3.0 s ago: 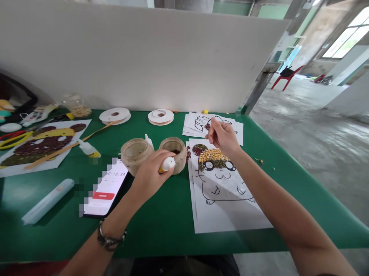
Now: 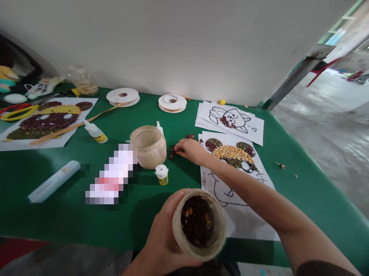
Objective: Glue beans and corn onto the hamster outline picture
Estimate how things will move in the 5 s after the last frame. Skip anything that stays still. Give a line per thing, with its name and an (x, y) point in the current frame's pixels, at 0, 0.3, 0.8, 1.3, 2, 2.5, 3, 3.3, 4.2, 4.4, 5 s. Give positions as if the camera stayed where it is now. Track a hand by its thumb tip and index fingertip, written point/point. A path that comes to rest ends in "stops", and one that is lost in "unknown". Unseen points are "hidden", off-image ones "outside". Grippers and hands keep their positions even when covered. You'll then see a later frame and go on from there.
small beige jar of red beans: (198, 224) (198, 223) (199, 219) (200, 209) (237, 177) (240, 165) (243, 169) (240, 169) (196, 150) (188, 152) (188, 152)
handful of red beans: hidden hidden hidden hidden hidden hidden (259, 177) (257, 178) (253, 180) (252, 180) (235, 181)
left hand: (202, 256)/(181, 194) (201, 253)/(182, 193) (206, 243)/(195, 189) (206, 228)/(189, 180) (225, 187)/(245, 160) (249, 173)/(268, 162) (235, 176)/(259, 159) (236, 179)/(241, 153) (210, 164)/(187, 140) (222, 184)/(204, 158) (220, 171)/(230, 164)
right hand: (177, 153)/(174, 153) (193, 143)/(190, 144) (231, 205)/(229, 209) (233, 201)/(223, 202) (266, 154)/(246, 151) (255, 159)/(243, 153) (258, 163)/(260, 157) (259, 165)/(265, 160) (256, 168)/(262, 161) (255, 168)/(261, 161) (250, 166)/(239, 166)

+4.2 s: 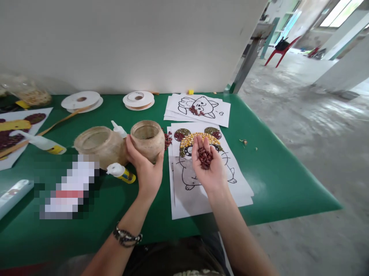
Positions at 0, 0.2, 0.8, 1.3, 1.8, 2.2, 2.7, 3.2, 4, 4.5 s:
small beige jar of red beans: (147, 141) (139, 145) stops
handful of red beans: (205, 158) (203, 158) (184, 162) (172, 166) (168, 169) (166, 170) (170, 172) (169, 173) (161, 172) (167, 172)
left hand: (163, 152)/(129, 132) (168, 168)/(136, 146) (173, 156)/(181, 148) (171, 156)/(176, 149) (166, 161)/(166, 157) (164, 161)/(164, 157) (169, 162)/(171, 156) (169, 163)/(171, 156) (161, 163)/(158, 164) (162, 162)/(163, 157)
right hand: (209, 147)/(207, 139) (207, 147)/(205, 139) (195, 145)/(179, 147) (193, 145)/(181, 137) (195, 163)/(191, 141) (199, 186)/(181, 161) (198, 171)/(193, 164) (174, 170)/(170, 172) (79, 131)/(72, 136) (156, 155)/(155, 158)

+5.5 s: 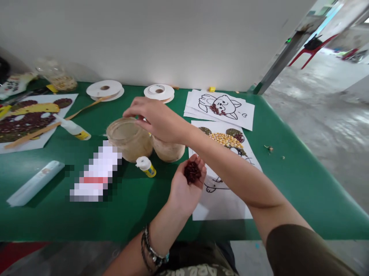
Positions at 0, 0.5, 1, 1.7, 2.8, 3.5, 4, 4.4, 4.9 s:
left hand: (190, 163)/(194, 158) (190, 161)/(196, 154) (191, 160)/(194, 156) (194, 162)/(199, 153) (196, 164)/(200, 153) (187, 160)/(190, 155) (186, 160)/(189, 155) (187, 159)/(192, 149) (190, 159)/(196, 148)
right hand: (136, 120)/(125, 120) (201, 161)/(194, 161) (199, 162)/(191, 165) (207, 142)/(203, 144) (224, 100)/(222, 99) (199, 166)/(198, 171) (197, 165)/(196, 170) (215, 132)/(216, 132) (205, 169)/(199, 172)

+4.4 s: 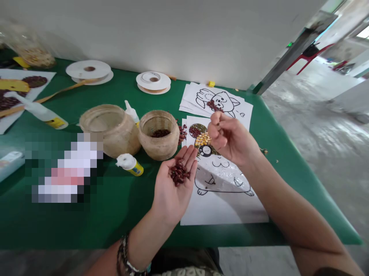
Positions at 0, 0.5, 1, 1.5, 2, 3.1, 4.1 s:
handful of red beans: (179, 173) (181, 173) (183, 175) (183, 174) (183, 180) (184, 177) (172, 184)
left hand: (177, 159)/(184, 148) (181, 159)/(189, 147) (182, 162)/(191, 151) (182, 161)/(189, 149) (177, 163)/(189, 151) (186, 165)/(190, 151) (176, 165)/(169, 179)
right hand: (212, 131)/(213, 130) (197, 172)/(190, 176) (191, 176)/(191, 181) (217, 142)/(217, 150) (181, 175)/(175, 179) (219, 138)/(224, 145) (200, 157)/(199, 157)

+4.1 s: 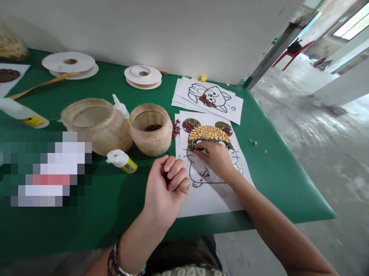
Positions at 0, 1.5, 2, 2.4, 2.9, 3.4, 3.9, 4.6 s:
handful of red beans: (167, 177) hidden hidden hidden (212, 92) (210, 92) (208, 91) (213, 97)
left hand: (171, 158)/(165, 172) (186, 154)/(171, 184) outside/(305, 6) unknown
right hand: (195, 151)/(193, 151) (215, 138)/(214, 152) (218, 160)/(225, 173) (221, 161)/(223, 172) (225, 162)/(223, 171) (223, 166)/(222, 174) stops

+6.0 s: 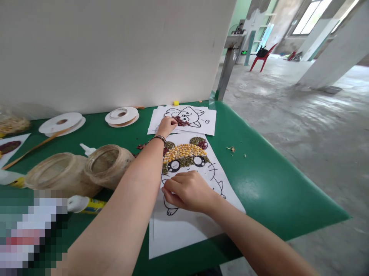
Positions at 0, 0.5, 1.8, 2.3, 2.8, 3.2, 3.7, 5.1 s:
left hand: (177, 117)/(178, 115) (177, 115)/(178, 113) (177, 124)/(176, 120) (180, 121)/(177, 116) (182, 107)/(179, 104) (175, 111)/(173, 110) (174, 107)/(173, 104) unknown
right hand: (167, 186)/(174, 195) (166, 186)/(175, 195) (167, 185)/(175, 195) (166, 186)/(174, 194) (173, 170)/(168, 173) (173, 171)/(168, 175) (174, 171)/(170, 175) (63, 169)/(65, 170)

